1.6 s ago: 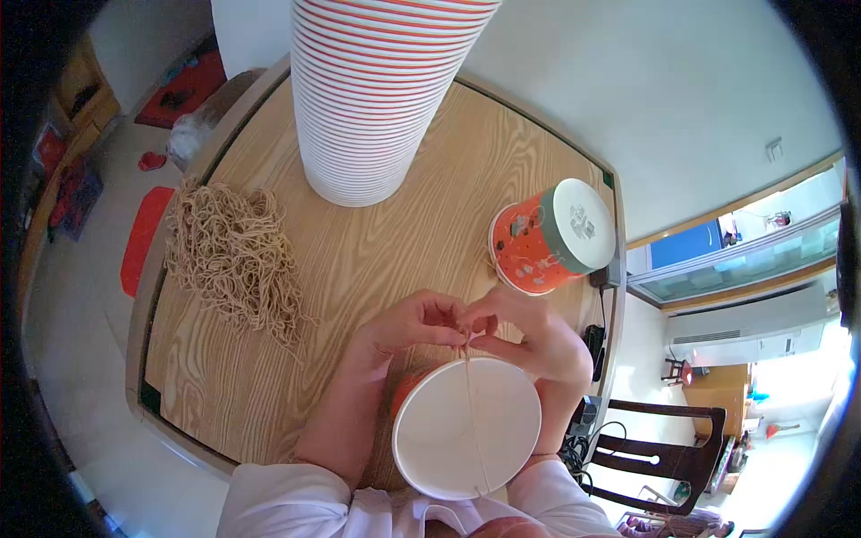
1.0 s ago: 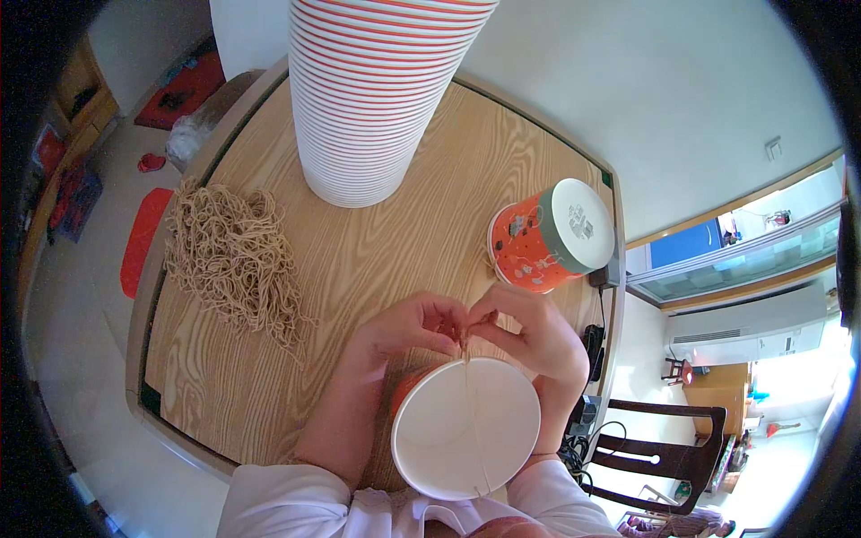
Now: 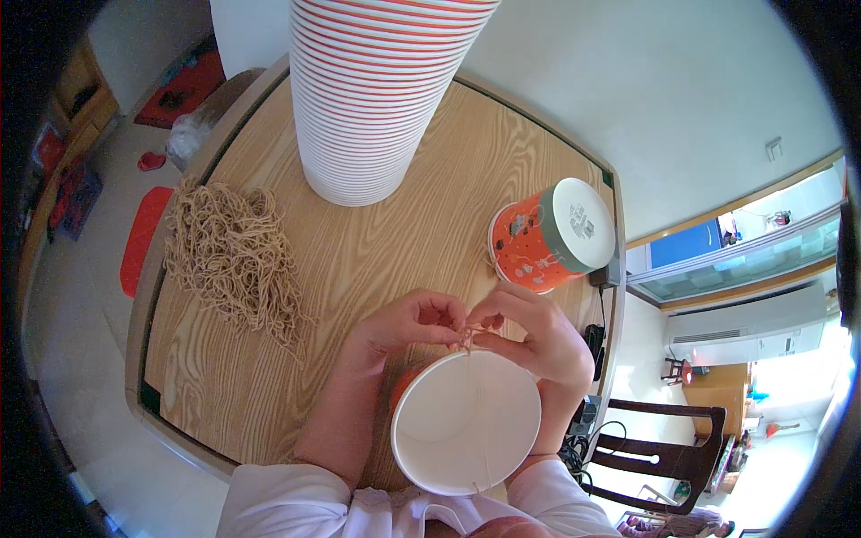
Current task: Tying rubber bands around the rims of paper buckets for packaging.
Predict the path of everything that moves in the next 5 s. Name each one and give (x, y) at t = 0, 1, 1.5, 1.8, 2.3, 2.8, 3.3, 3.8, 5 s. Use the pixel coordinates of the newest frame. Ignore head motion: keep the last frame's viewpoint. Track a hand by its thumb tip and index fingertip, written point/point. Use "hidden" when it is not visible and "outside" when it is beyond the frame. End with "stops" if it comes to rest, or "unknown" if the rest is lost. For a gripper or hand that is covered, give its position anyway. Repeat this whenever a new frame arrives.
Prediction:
piece of tan twine: (474, 393) (463, 393) (462, 396) (460, 393) (450, 391) (454, 393) (458, 393) stops
left hand: (453, 344)/(460, 335) (456, 348)/(467, 333) (458, 349)/(463, 341) (461, 344)/(469, 332) (453, 340)/(463, 329) (454, 336)/(461, 328) (451, 335)/(451, 320) (455, 330)/(460, 320) (453, 327)/(458, 319)
right hand: (481, 340)/(473, 327) (470, 341)/(469, 327) (481, 340)/(477, 328) (469, 340)/(468, 323) (469, 341)/(462, 322) (460, 342)/(460, 319) (462, 330)/(466, 321) (466, 329)/(465, 304) (478, 342)/(464, 326)

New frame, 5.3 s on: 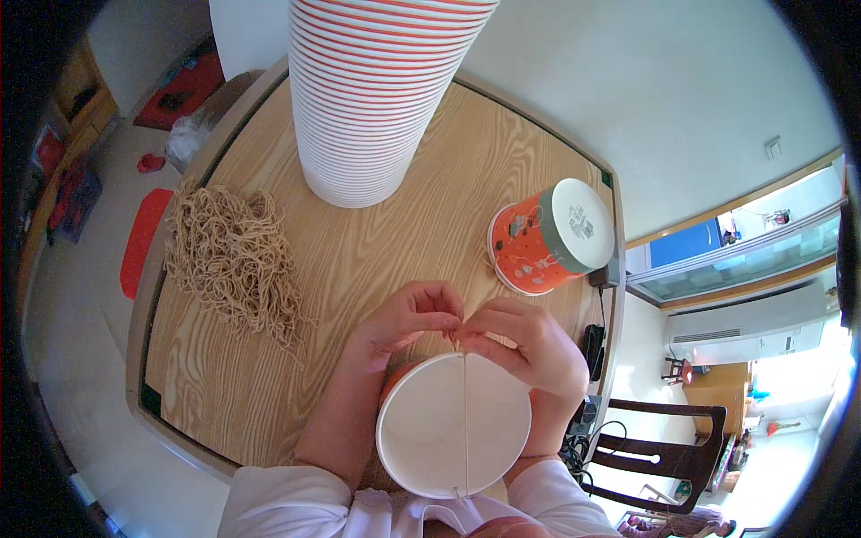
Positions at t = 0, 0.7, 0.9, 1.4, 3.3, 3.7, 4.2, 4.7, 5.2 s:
piece of tan twine: (465, 395) (485, 383) stops
right hand: (469, 346)/(462, 333) (487, 323)/(489, 305) (484, 327)/(485, 309) (478, 327)/(475, 311) (484, 324)/(483, 314) (471, 331)/(461, 309) (474, 327)/(477, 316) (477, 324)/(473, 308) (477, 325)/(479, 312)

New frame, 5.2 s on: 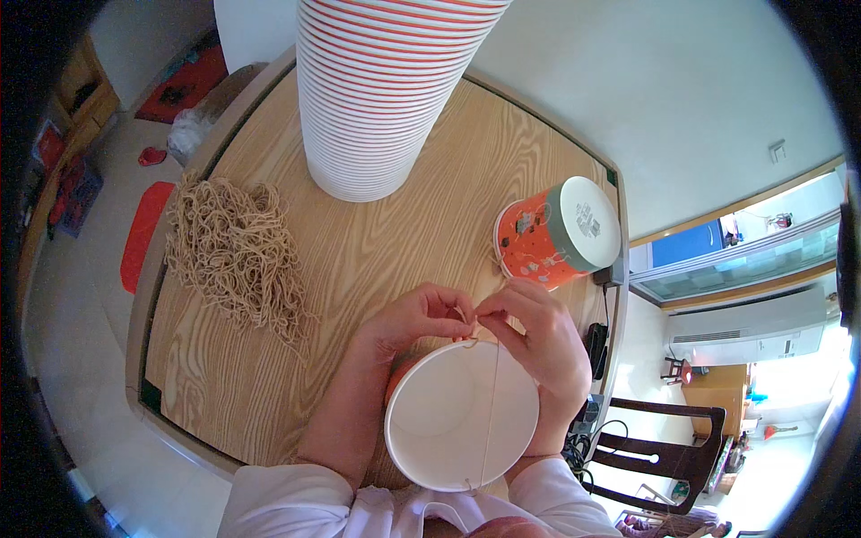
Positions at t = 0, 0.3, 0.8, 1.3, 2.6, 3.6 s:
orange paper bucket: (461, 414) (460, 422) (459, 427) (398, 370) (604, 202) (564, 225)
piece of tan twine: (494, 378) (506, 381) (505, 402) hidden hidden hidden
left hand: (464, 333)/(469, 325) (461, 349)/(465, 344) (427, 369)/(428, 336) (310, 350)/(311, 324) (565, 186)/(565, 168) (505, 236)/(510, 204)
right hand: (485, 323)/(487, 310) (503, 328)/(503, 321) (513, 343)/(510, 329) (487, 346)/(472, 317) (595, 292)/(613, 254) (591, 293)/(590, 276)

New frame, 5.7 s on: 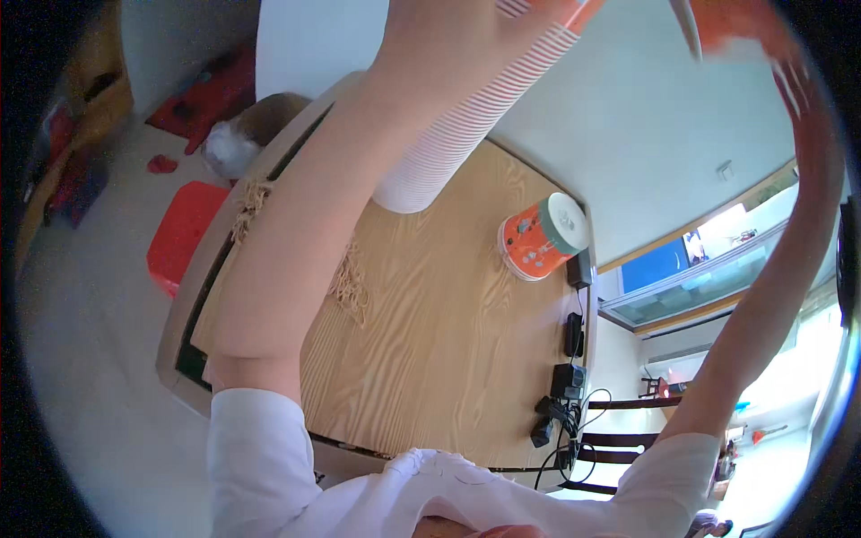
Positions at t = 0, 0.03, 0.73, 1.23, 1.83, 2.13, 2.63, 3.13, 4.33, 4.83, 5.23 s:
orange paper bucket: (733, 24) (736, 42) (468, 325) (473, 334) (474, 338) (469, 339) (459, 347) stops
piece of tan twine: hidden hidden hidden hidden hidden (375, 140) (450, 221) (491, 268) (490, 270) (489, 271) (500, 274)
left hand: (547, 4)/outside outside (436, 276)/(430, 273) (357, 306)/(357, 302) (384, 239)/(380, 235) outside (469, 265)/(467, 257) (481, 274)/(478, 263) (483, 274)/(485, 265) (487, 276)/(488, 263) (487, 276)/(494, 264)

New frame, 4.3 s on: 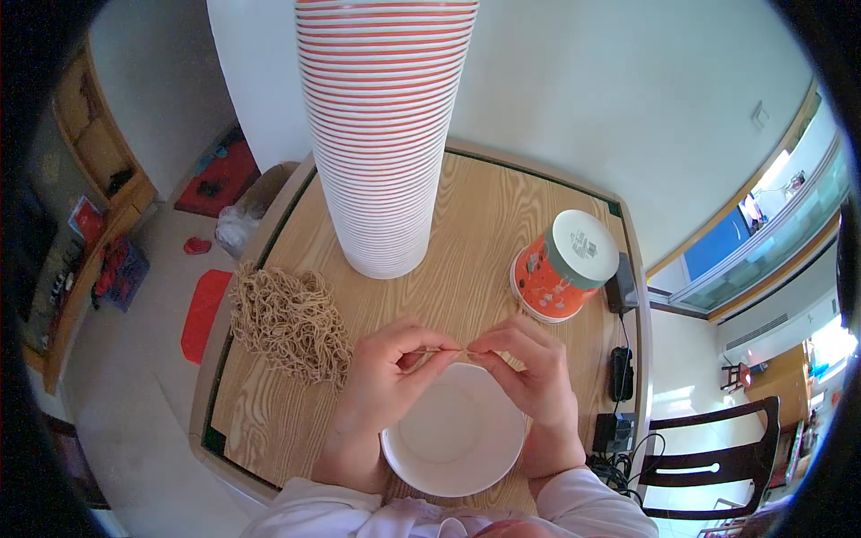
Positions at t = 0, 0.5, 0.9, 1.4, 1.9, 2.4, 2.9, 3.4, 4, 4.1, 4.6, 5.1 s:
orange paper bucket: (453, 428) (453, 428) (453, 428) (453, 428) (453, 428) (440, 349) (429, 379) (431, 378) (430, 379) (433, 376) (478, 401) (459, 423)
piece of tan twine: (457, 351) (456, 352) (471, 354) (462, 355) (470, 363) (383, 337) (380, 334) (384, 332) (385, 328) (386, 329) hidden hidden
left hand: (451, 356)/(450, 346) (454, 359)/(453, 343) (455, 358)/(458, 345) (455, 363)/(456, 349) (455, 366)/(456, 358) (400, 331)/(399, 323) (401, 329)/(392, 322) (401, 328)/(394, 323) (400, 322)/(394, 320) (402, 323)/(393, 321) (476, 385)/(475, 393) (464, 371)/(465, 364)
right hand: (473, 362)/(476, 344) (474, 359)/(482, 349) (482, 351)/(490, 348) (473, 360)/(480, 349) (467, 366)/(480, 357) (507, 336)/(498, 289) (506, 373)/(477, 317) (507, 371)/(481, 316) (506, 375)/(480, 317) (501, 380)/(481, 328) (502, 383)/(502, 352) (486, 355)/(492, 348)

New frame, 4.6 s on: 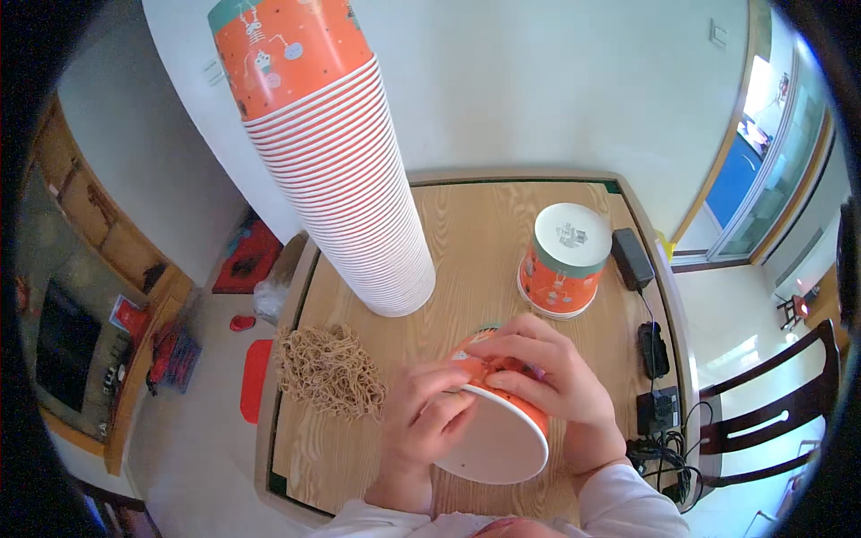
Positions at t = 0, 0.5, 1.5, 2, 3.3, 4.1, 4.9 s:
orange paper bucket: (492, 408) (484, 429) (495, 444) (497, 443) (494, 446) (483, 438) (488, 441)
piece of tan twine: hidden hidden (471, 380) (475, 384) (502, 384) (487, 382) (495, 382)
left hand: (474, 392)/(465, 398) (469, 382)/(464, 376) (461, 398)/(458, 391) (462, 382)/(468, 379) (490, 388)/(499, 378) (476, 384)/(493, 379) (495, 381)/(498, 375)
right hand: (489, 385)/(482, 358) (485, 364)/(489, 357) (480, 367)/(485, 361) (478, 360)/(485, 355) (495, 364)/(506, 358) (500, 380)/(501, 372) (498, 373)/(494, 359)

